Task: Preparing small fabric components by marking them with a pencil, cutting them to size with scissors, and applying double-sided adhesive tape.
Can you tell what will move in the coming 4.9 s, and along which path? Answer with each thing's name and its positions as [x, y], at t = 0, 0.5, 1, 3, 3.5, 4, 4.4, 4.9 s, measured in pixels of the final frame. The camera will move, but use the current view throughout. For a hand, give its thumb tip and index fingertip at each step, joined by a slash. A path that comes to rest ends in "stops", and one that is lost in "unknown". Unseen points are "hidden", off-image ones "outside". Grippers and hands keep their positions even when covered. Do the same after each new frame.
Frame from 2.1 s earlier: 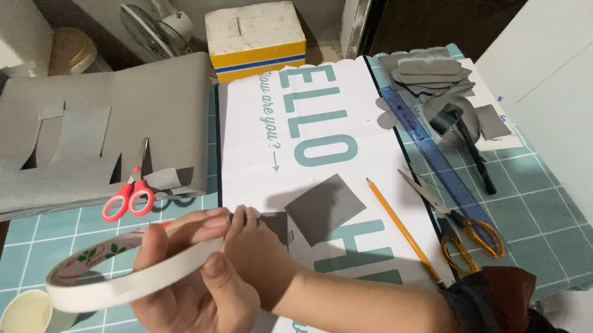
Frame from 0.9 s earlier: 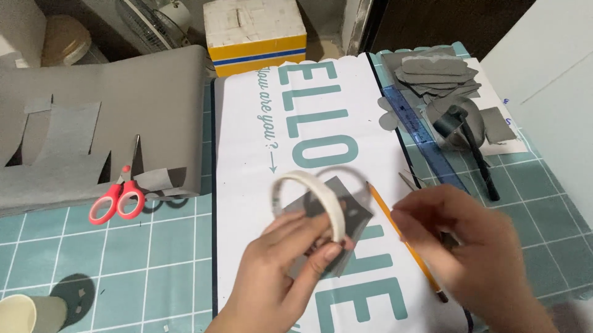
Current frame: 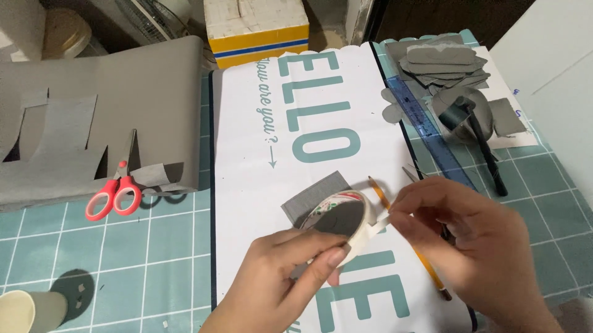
white double-sided tape roll: [335, 229] [338, 233] [327, 220] [321, 251] [324, 257] [322, 257] [327, 260] [331, 260]
orange-and-black-handled scissors: [447, 227] [447, 227] [447, 227] hidden [432, 329] outside [439, 332] [440, 328]
left hand: [336, 252]/[349, 255] [346, 255]/[348, 213] [337, 241]/[335, 217] [345, 266]/[359, 264] [345, 269]/[360, 266] [346, 273]/[358, 267] [350, 276]/[364, 268] [347, 269]/[362, 261]
right hand: [400, 218]/[397, 216] [421, 223]/[423, 223] [495, 211]/[491, 214] unknown

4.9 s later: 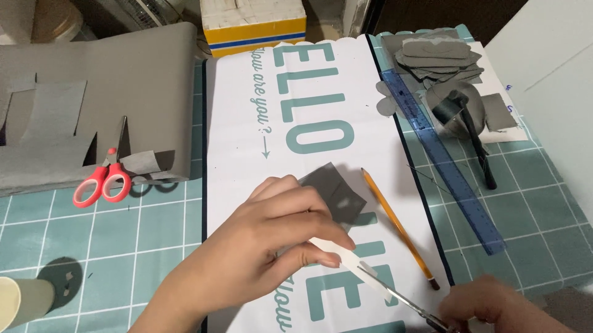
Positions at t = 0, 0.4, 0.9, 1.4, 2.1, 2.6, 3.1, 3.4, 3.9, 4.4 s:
white double-sided tape roll: [321, 246] [324, 251] [325, 243] [327, 237] [318, 226] [319, 242] stops
orange-and-black-handled scissors: [428, 317] [426, 320] [462, 280] [464, 223] [505, 226] [450, 311] [441, 315] [440, 310] [434, 300] [437, 303]
left hand: [337, 255]/[352, 248] [346, 265]/[357, 252] [342, 252]/[354, 240] [341, 241]/[351, 228] [328, 243]/[337, 223] [334, 260]/[348, 244] [334, 256]/[346, 242] [333, 253]/[345, 239] stops
right hand: outside outside/[464, 328] [438, 318]/[447, 295] [425, 233]/[422, 234] [460, 275]/[470, 281] outside/[444, 309] outside/[470, 328] outside/[462, 325] outside/[467, 321] outside/[472, 325]

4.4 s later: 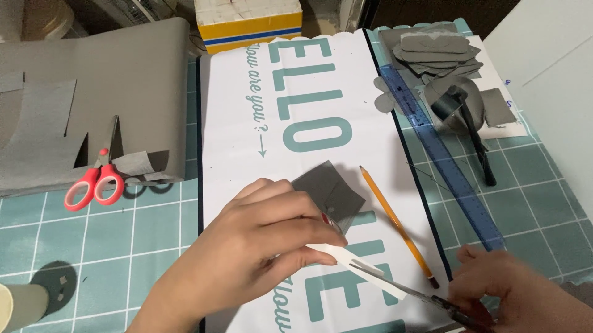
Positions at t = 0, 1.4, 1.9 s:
white double-sided tape roll: [317, 244] [322, 249] [308, 214]
orange-and-black-handled scissors: [437, 302] [439, 301] [452, 271]
left hand: [331, 255]/[341, 243] [336, 259]/[343, 242] [326, 229]/[333, 209]
right hand: outside/[473, 325] outside/[478, 328] [464, 314]/[448, 290]

